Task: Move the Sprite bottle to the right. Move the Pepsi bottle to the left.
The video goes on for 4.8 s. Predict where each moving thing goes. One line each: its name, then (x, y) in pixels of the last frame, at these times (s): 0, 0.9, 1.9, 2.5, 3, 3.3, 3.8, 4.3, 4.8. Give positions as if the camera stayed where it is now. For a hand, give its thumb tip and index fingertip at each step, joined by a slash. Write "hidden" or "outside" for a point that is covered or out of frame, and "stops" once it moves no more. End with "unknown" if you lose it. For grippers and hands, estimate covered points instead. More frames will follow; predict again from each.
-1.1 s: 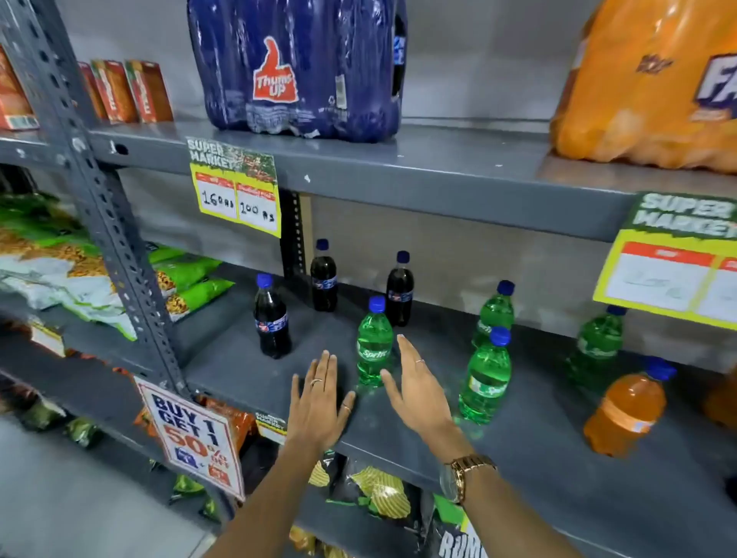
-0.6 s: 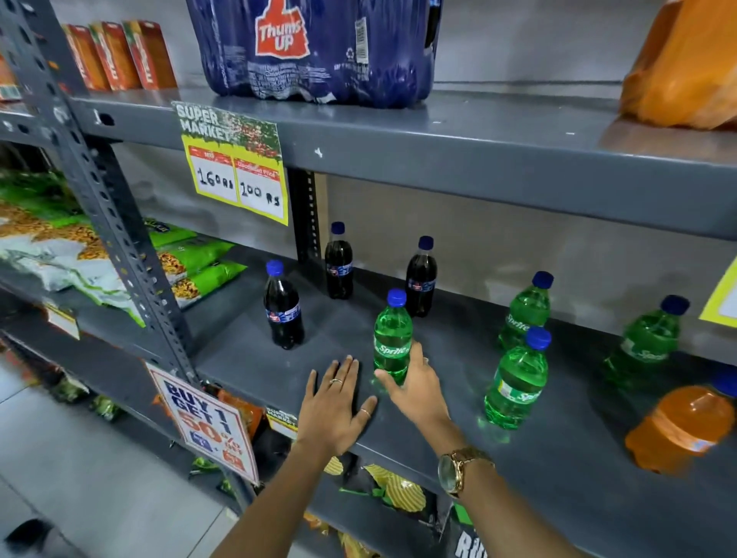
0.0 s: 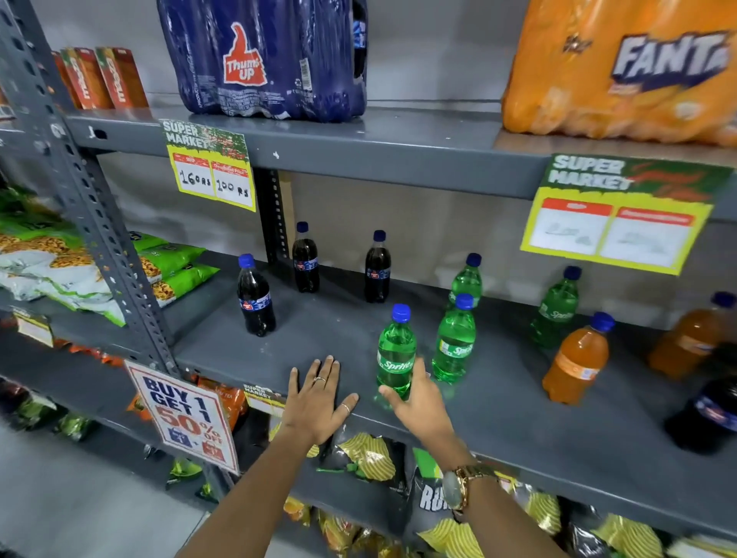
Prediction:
green Sprite bottle: (396, 354) (625, 407) (643, 383) stops
dark Pepsi bottle: (706, 415) (706, 415) (706, 415) (704, 417) (590, 410) (479, 380) (388, 343) (352, 318) (351, 319)
left hand: (354, 392)/(336, 358) (515, 456)/(498, 410) (529, 454)/(509, 405) (528, 453)/(508, 404) (458, 425)/(437, 387) (401, 413)/(376, 367) (341, 400)/(315, 344) (340, 403)/(314, 343) (344, 396)/(330, 356)
right hand: (383, 387)/(409, 363) (593, 437)/(621, 422) (680, 435)/(721, 449) (667, 440)/(716, 448) (551, 441)/(582, 434) (458, 419)/(480, 403) (371, 376)/(392, 359) (344, 352)/(365, 330) (392, 365)/(391, 374)

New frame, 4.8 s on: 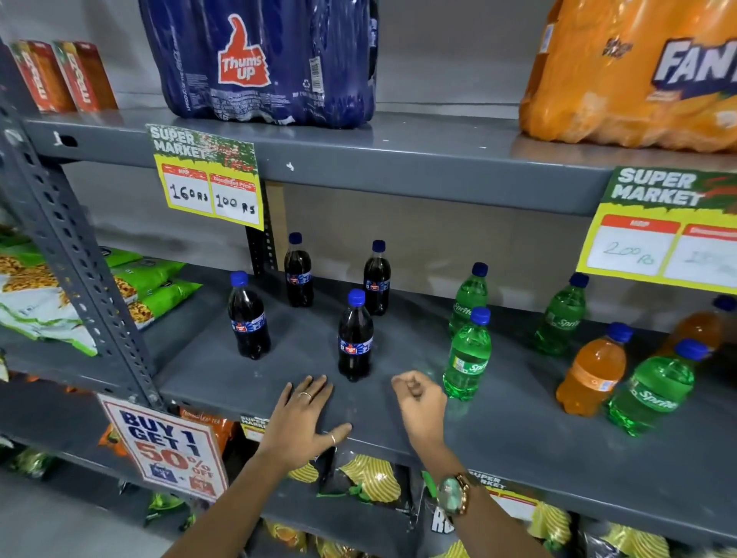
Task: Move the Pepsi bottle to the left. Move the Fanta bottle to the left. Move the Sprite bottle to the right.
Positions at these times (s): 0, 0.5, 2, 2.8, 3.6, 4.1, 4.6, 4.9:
green Sprite bottle: (653, 391) (653, 391) (653, 391) (653, 391) (653, 391) (634, 388) (598, 379) (595, 379)
orange Fanta bottle: (593, 372) (597, 372) outside outside outside stops
left hand: (352, 420)/(333, 377) (471, 449)/(457, 406) (632, 480)/(608, 432) (628, 479)/(607, 429) (609, 457)/(574, 403) (590, 480)/(541, 415) (583, 480)/(512, 410) (551, 469)/(505, 409)
right hand: (401, 383)/(401, 392) (561, 403)/(599, 402) (723, 448)/outside (718, 442)/outside (661, 418)/(676, 409) (602, 424)/(621, 405) (568, 415)/(590, 398) (565, 423)/(600, 403)

